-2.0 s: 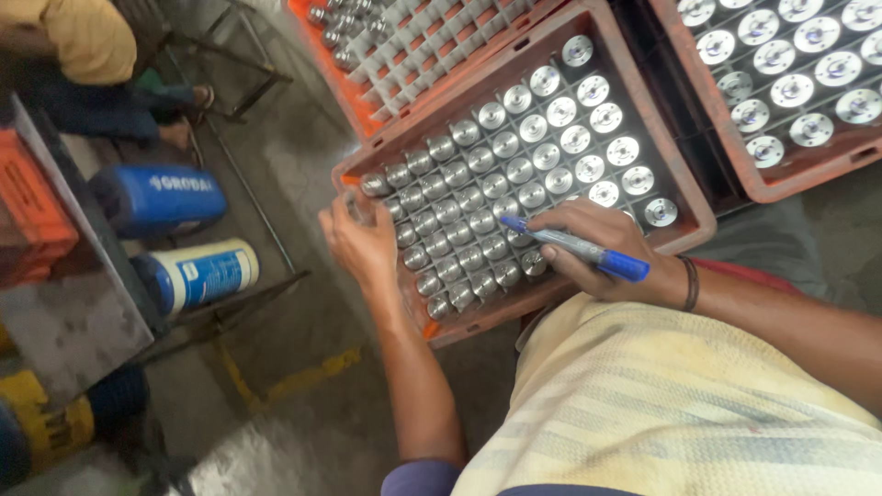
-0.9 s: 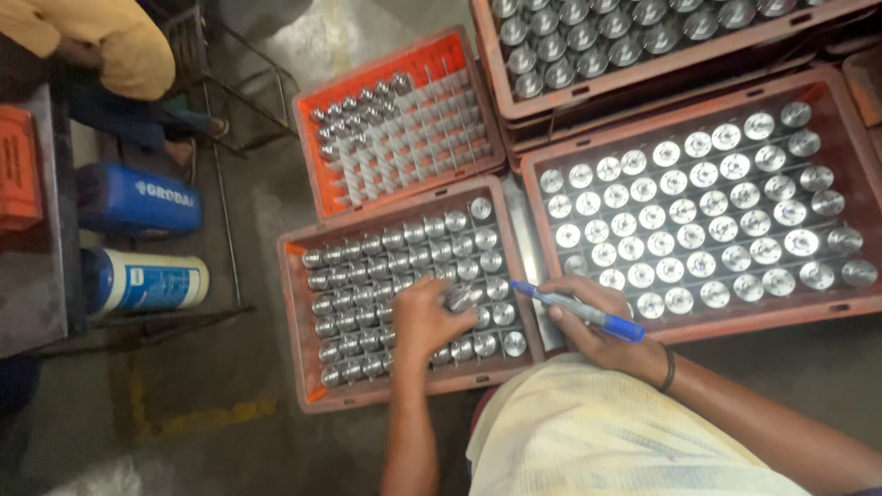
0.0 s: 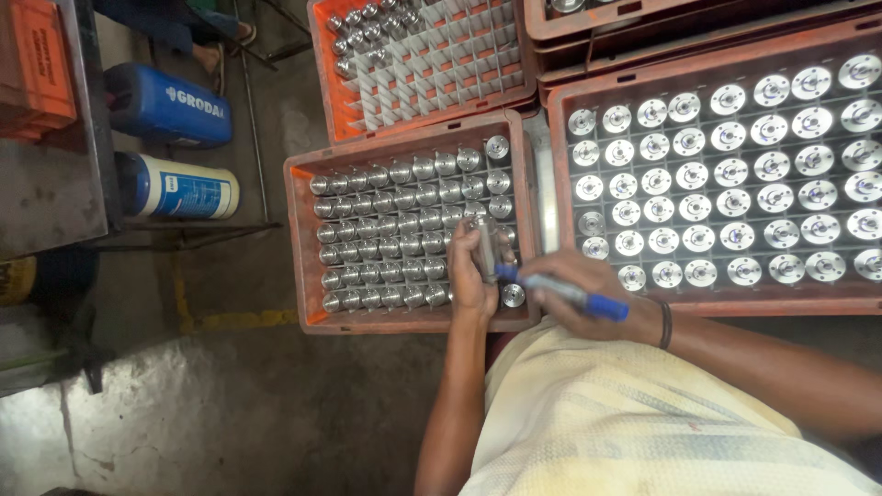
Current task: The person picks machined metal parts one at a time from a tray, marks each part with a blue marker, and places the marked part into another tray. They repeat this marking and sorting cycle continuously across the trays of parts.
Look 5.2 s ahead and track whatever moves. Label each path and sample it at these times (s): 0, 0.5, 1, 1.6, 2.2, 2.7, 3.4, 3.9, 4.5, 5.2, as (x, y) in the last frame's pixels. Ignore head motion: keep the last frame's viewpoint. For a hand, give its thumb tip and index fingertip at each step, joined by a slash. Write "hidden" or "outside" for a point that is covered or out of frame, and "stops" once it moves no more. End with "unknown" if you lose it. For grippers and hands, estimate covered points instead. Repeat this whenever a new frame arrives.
blue marker: (562, 291) (599, 264) (577, 284) (569, 278) (591, 268) (547, 265) (562, 263) (584, 255) (566, 267) (571, 264)
machined steel cylinder: (485, 251) (478, 243) hidden hidden hidden hidden hidden (480, 224) stops
machined steel cylinder: (474, 212) (474, 212) (469, 228) (487, 245) (475, 214) hidden hidden hidden hidden hidden
machined steel cylinder: (504, 237) (504, 237) (504, 237) (504, 237) (504, 237) (479, 213) (461, 213) (503, 211) stops
machined steel cylinder: (500, 207) (500, 207) (500, 207) (500, 207) (500, 207) (500, 207) (500, 207) (484, 212) (488, 221) (501, 194)
left hand: (473, 224)/(476, 201) (491, 249)/(474, 227) (466, 212)/(476, 200) (486, 216)/(492, 198) (493, 222)/(467, 196) (466, 184)/(491, 176) (481, 212)/(465, 193) (501, 216)/(481, 191) (477, 190)/(496, 186) (494, 211)/(467, 184)
right hand: (528, 288)/(517, 276) (570, 261)/(561, 242) (539, 277)/(529, 258) (540, 274)/(528, 255) (563, 265)/(555, 243) (518, 261)/(510, 246) (530, 257)/(522, 246) (556, 253)/(550, 230) (536, 263)/(529, 242) (546, 262)/(536, 243)

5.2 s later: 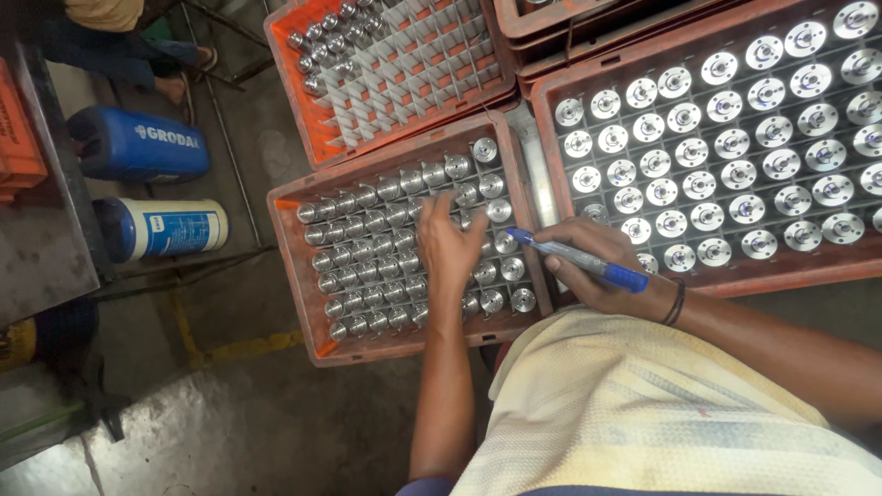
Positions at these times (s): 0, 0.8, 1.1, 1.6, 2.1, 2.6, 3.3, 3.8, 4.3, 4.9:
blue marker: (577, 258) (556, 269) (555, 271) (568, 253) (553, 278) (570, 262) (570, 252) (549, 280) (559, 258) (566, 254)
machined steel cylinder: (467, 193) (477, 224) (477, 224) (473, 195) hidden hidden hidden hidden hidden hidden
machined steel cylinder: (491, 185) (491, 185) (491, 185) (491, 185) (474, 210) (486, 222) hidden hidden hidden hidden
machined steel cylinder: (456, 165) (456, 165) (456, 165) (456, 165) (456, 165) (456, 165) (455, 173) (455, 215) (478, 220) (447, 181)
left hand: (490, 211)/(458, 187) (459, 194)/(482, 181) (466, 197)/(481, 179) (504, 194)/(480, 173) (443, 175)/(487, 174) (488, 188)/(487, 177) (474, 180)/(443, 159) (434, 182)/(469, 191) (451, 197)/(467, 182) (462, 185)/(434, 155)
right hand: (552, 259)/(539, 240) (523, 265)/(511, 251) (524, 271)/(511, 258) (543, 255)/(533, 235) (527, 281)/(514, 262) (541, 260)/(530, 245) (543, 252)/(533, 232) (528, 283)/(512, 262) (529, 257)/(520, 239) (541, 253)/(530, 233)

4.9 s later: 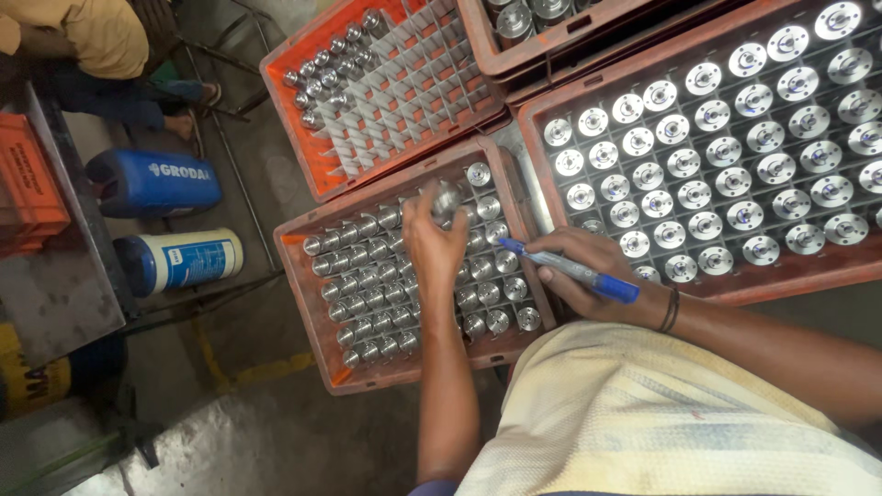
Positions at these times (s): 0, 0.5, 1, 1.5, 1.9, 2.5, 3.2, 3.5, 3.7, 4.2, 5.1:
blue marker: (568, 269) (568, 264) (560, 264) (574, 258) (581, 256) (594, 250) (558, 283) (568, 270) (581, 256) (599, 250) (567, 295)
machined steel cylinder: (478, 175) (478, 175) (478, 175) (478, 175) (477, 175) (422, 203) (492, 239) (474, 222) (462, 186) (479, 177) (479, 177)
machined steel cylinder: (481, 267) (481, 267) (481, 267) (481, 267) (481, 267) (481, 267) (481, 267) (481, 267) (481, 267) (481, 267) (475, 288)
left hand: (462, 205)/(432, 178) (458, 192)/(440, 175) (484, 190)/(459, 170) (455, 174)/(453, 168) (492, 165)/(467, 152) (384, 182)/(400, 143) (487, 198)/(481, 189) (465, 181)/(484, 178) (426, 165)/(446, 147) (485, 282)/(465, 272) (440, 245)/(469, 229)
right hand: (543, 270)/(531, 251) (542, 269)/(533, 249) (536, 268)/(525, 248) (545, 261)/(536, 237) (543, 255)/(531, 232) (553, 247)/(538, 226) (527, 285)/(516, 268) (530, 270)/(516, 251) (544, 254)/(531, 233) (564, 247)/(553, 226) (531, 298)/(515, 283)

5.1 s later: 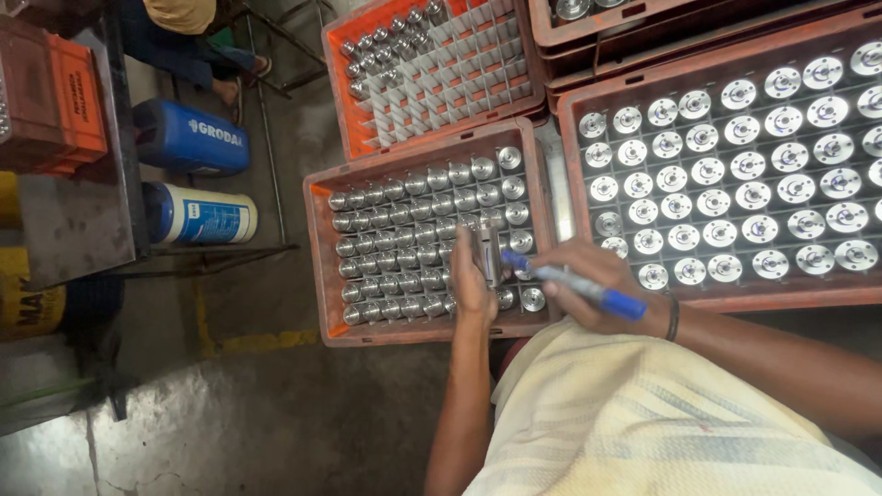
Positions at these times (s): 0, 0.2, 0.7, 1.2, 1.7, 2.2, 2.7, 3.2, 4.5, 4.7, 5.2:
blue marker: (573, 282) (574, 288) (592, 271) (570, 305) (579, 297) (596, 277) (567, 317) (564, 307) (574, 281) (579, 297) (593, 304)
machined steel cylinder: (488, 255) (490, 261) (500, 274) hidden hidden hidden (500, 271) stops
machined steel cylinder: (540, 233) (540, 233) (540, 233) (488, 243) (498, 252) (525, 269) stops
machined steel cylinder: (502, 297) (502, 297) (502, 297) (502, 297) (491, 287) (482, 277) (473, 264) (488, 261) (505, 297) stops
machined steel cylinder: (532, 299) (532, 299) (532, 299) (532, 299) (532, 299) (532, 299) hidden hidden (495, 246) (498, 250) (496, 263)
left hand: (458, 221)/(488, 214) (487, 229)/(488, 213) (516, 287)/(498, 262) (451, 221)/(489, 211) (492, 224)/(494, 210) (495, 291)/(490, 267) (446, 251)/(468, 234) (480, 231)/(481, 216) (463, 216)/(500, 213) (464, 217)/(497, 212) (503, 255)/(511, 242)
right hand: (539, 280)/(525, 262) (543, 284)/(531, 272) (565, 272)/(552, 250) (545, 299)/(532, 282) (542, 298)/(533, 280) (568, 276)/(557, 256) (542, 315)/(530, 299) (537, 312)/(525, 294) (537, 277)/(526, 265) (542, 292)/(530, 283) (559, 302)/(547, 294)

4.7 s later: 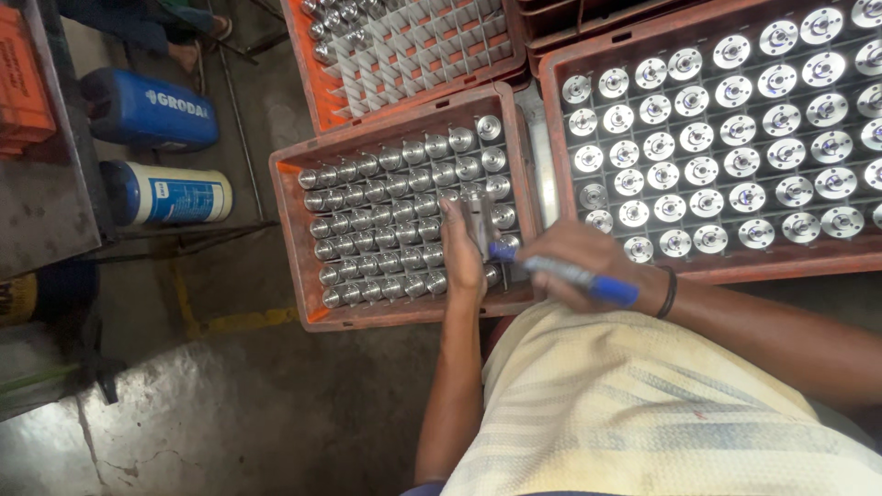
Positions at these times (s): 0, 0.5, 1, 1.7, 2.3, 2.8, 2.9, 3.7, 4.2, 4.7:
blue marker: (564, 273) (578, 278) (615, 264) (770, 260) (841, 256) (842, 245) (842, 244) (877, 241) (867, 280) (790, 307)
machined steel cylinder: (480, 227) (477, 241) (513, 277) (513, 277) (513, 277) (513, 277) (513, 277) hidden hidden hidden
machined steel cylinder with drilled face: (598, 222) (598, 222) (598, 222) (598, 222) (598, 222) (598, 222) (594, 223) (602, 242) (656, 254) (660, 243)
left hand: (444, 192)/(478, 184) (485, 230)/(494, 216) (491, 261)/(490, 246) (570, 250)/(562, 232) (577, 230)/(548, 208) (576, 232)/(544, 208) (573, 235)/(544, 211) (571, 264)/(541, 236) (592, 233)/(619, 224) (613, 217)/(628, 204)
right hand: (526, 269)/(514, 260) (543, 278)/(531, 270) (585, 256)/(577, 238) (727, 244)/(723, 229) (785, 253)/(769, 238) (791, 239)/(773, 227) (793, 236)/(778, 222) (838, 227)/(829, 213) (805, 266)/(793, 251) (736, 295)/(728, 278)

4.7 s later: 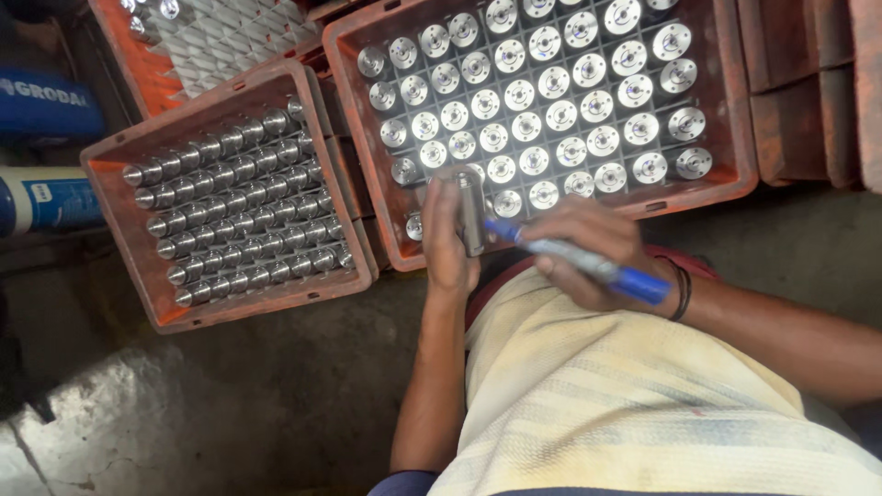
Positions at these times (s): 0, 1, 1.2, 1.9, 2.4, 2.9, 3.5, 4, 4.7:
blue marker: (576, 259) (586, 225) (591, 224) (559, 253) (561, 250) (586, 231) (559, 251) (563, 265) (600, 251)
machined steel cylinder with drilled face: (470, 211) (411, 199) stops
machined steel cylinder with drilled face: (449, 219) (449, 219) (451, 211) (457, 186) (464, 202) hidden hidden hidden (446, 220)
machined steel cylinder with drilled face: (441, 185) (441, 185) (441, 185) hidden hidden (439, 192) (473, 178) (472, 188) hidden
left hand: (447, 187)/(465, 172) (418, 208)/(411, 189) (450, 212)/(421, 188) (432, 167)/(454, 159) (449, 180)/(460, 160) (469, 193)/(442, 177) (448, 150)/(478, 143) (469, 166)/(475, 155) (449, 152)/(457, 132)
right hand: (535, 254)/(527, 238) (553, 223)/(543, 201) (557, 223)/(547, 201) (522, 251)/(515, 234) (523, 245)/(517, 225) (549, 224)/(542, 200) (528, 242)/(523, 226) (531, 261)/(525, 243) (561, 239)/(555, 221)

